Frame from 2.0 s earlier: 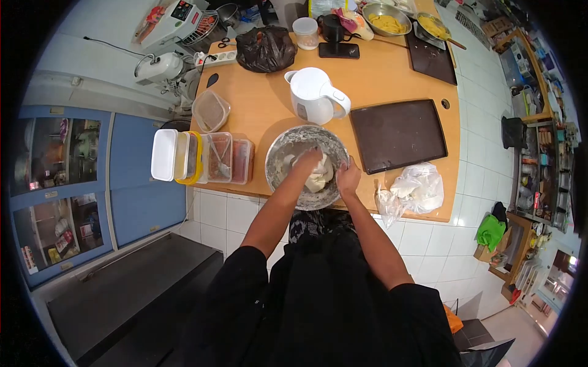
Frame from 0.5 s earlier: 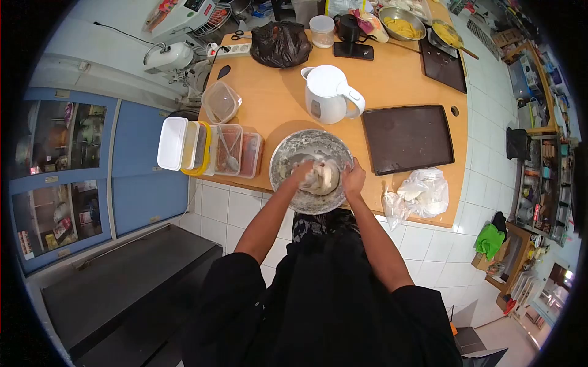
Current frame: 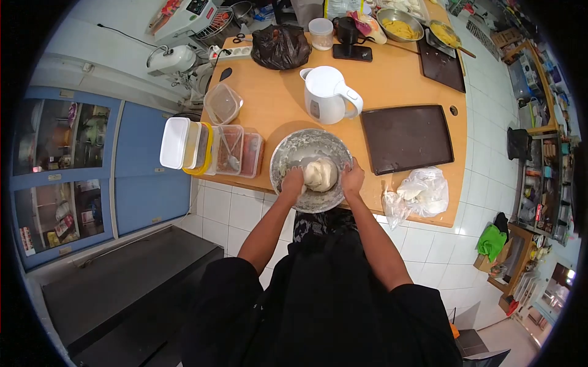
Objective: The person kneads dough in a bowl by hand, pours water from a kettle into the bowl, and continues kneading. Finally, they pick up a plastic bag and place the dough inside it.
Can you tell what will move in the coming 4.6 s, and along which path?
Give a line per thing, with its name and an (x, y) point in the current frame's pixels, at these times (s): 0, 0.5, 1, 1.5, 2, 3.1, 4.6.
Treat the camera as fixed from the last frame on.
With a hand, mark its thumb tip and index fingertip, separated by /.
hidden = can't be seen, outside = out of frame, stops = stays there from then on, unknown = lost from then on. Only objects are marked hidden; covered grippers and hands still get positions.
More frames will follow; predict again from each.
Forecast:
lump of dough: (319, 174) (320, 172) (317, 172) (315, 173) (317, 174) (321, 175) (307, 168)
left hand: (300, 183)/(299, 172) (309, 175)/(307, 170) (327, 161)/(327, 159) (318, 153)/(319, 152) (313, 169)/(306, 164) (325, 169)/(324, 165) (300, 167)/(305, 156)

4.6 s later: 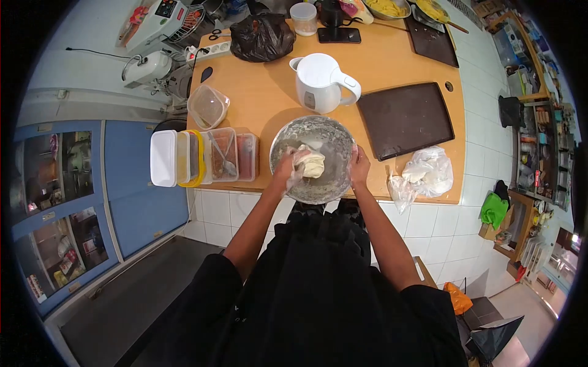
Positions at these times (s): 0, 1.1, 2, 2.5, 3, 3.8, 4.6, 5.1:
lump of dough: (310, 164) (324, 164) (316, 166) (319, 170) (320, 172) (321, 166) (317, 175) (317, 166)
left hand: (302, 165)/(306, 151) (326, 167)/(328, 150) (307, 175)/(307, 162) (315, 172)/(319, 163) (316, 165)/(316, 165) (320, 163)/(322, 146) (316, 174)/(313, 162) (307, 155)/(305, 146)

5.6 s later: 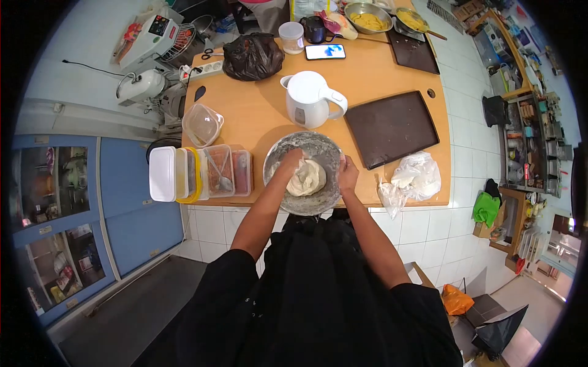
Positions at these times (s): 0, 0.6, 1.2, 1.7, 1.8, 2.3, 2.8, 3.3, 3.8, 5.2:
lump of dough: (306, 177) (313, 175) (307, 181) (302, 186) (303, 184) (308, 176) (309, 173) (311, 171) (308, 177) (316, 166)
left hand: (305, 162)/(302, 158) (315, 161)/(317, 157) (301, 186)/(303, 173) (303, 190)/(303, 176) (307, 185)/(306, 176) (312, 165)/(312, 156) (308, 161)/(310, 154) (317, 155)/(317, 150) (299, 184)/(300, 166) (316, 152)/(316, 149)

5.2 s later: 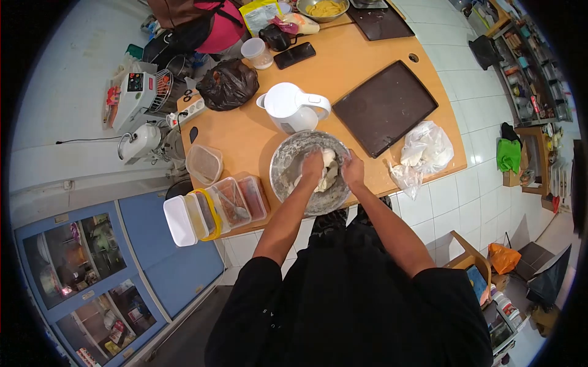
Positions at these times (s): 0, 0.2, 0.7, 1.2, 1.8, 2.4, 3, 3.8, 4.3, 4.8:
lump of dough: (322, 171) (321, 174) (311, 188) (314, 170) (315, 168) (321, 175) (317, 182) (316, 171) (312, 187) (312, 162)
left hand: (317, 157)/(318, 154) (313, 160)/(314, 160) (309, 197)/(306, 184) (306, 169)/(306, 159) (310, 162)/(298, 157) (311, 173)/(312, 164) (317, 175)/(316, 166) (311, 158)/(310, 155) (315, 196)/(311, 190) (318, 173)/(317, 168)

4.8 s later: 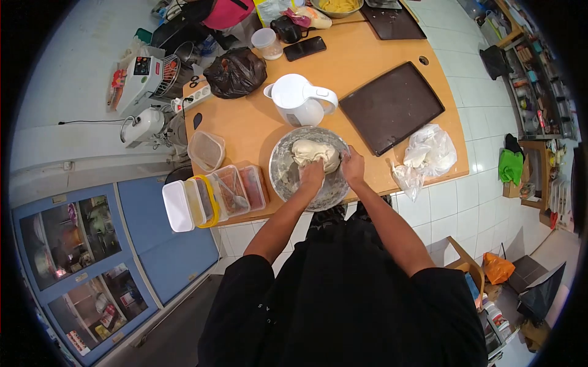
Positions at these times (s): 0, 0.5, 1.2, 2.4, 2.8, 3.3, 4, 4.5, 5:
lump of dough: (315, 155) (317, 161) (317, 176) (317, 163) (320, 183) (316, 167) (306, 171) (310, 173) (312, 166)
left hand: (320, 167)/(319, 162) (307, 153)/(298, 147) (316, 192)/(315, 179) (306, 156)/(305, 155) (312, 184)/(313, 175) (314, 164)/(313, 151) (297, 175)/(295, 162) (301, 178)/(300, 180) (309, 170)/(304, 166)

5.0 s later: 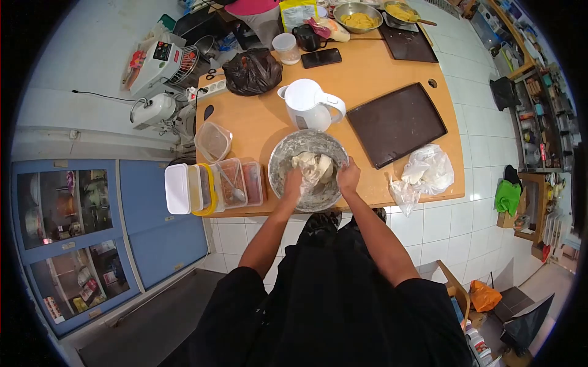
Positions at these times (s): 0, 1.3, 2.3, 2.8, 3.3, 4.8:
clear plastic bag: (426, 168) (426, 168) (426, 168) (426, 168) (426, 167) (346, 167)
left hand: (310, 172)/(305, 169) (309, 177)/(305, 174) (318, 167)/(320, 157) (312, 177)/(313, 175) (312, 175)/(313, 167) (298, 176)/(298, 172)
right hand: (345, 164)/(345, 159) (344, 167)/(344, 160) (343, 165)/(343, 159) (385, 162)/(394, 157) (420, 166)/(424, 169) (352, 156)/(352, 151)

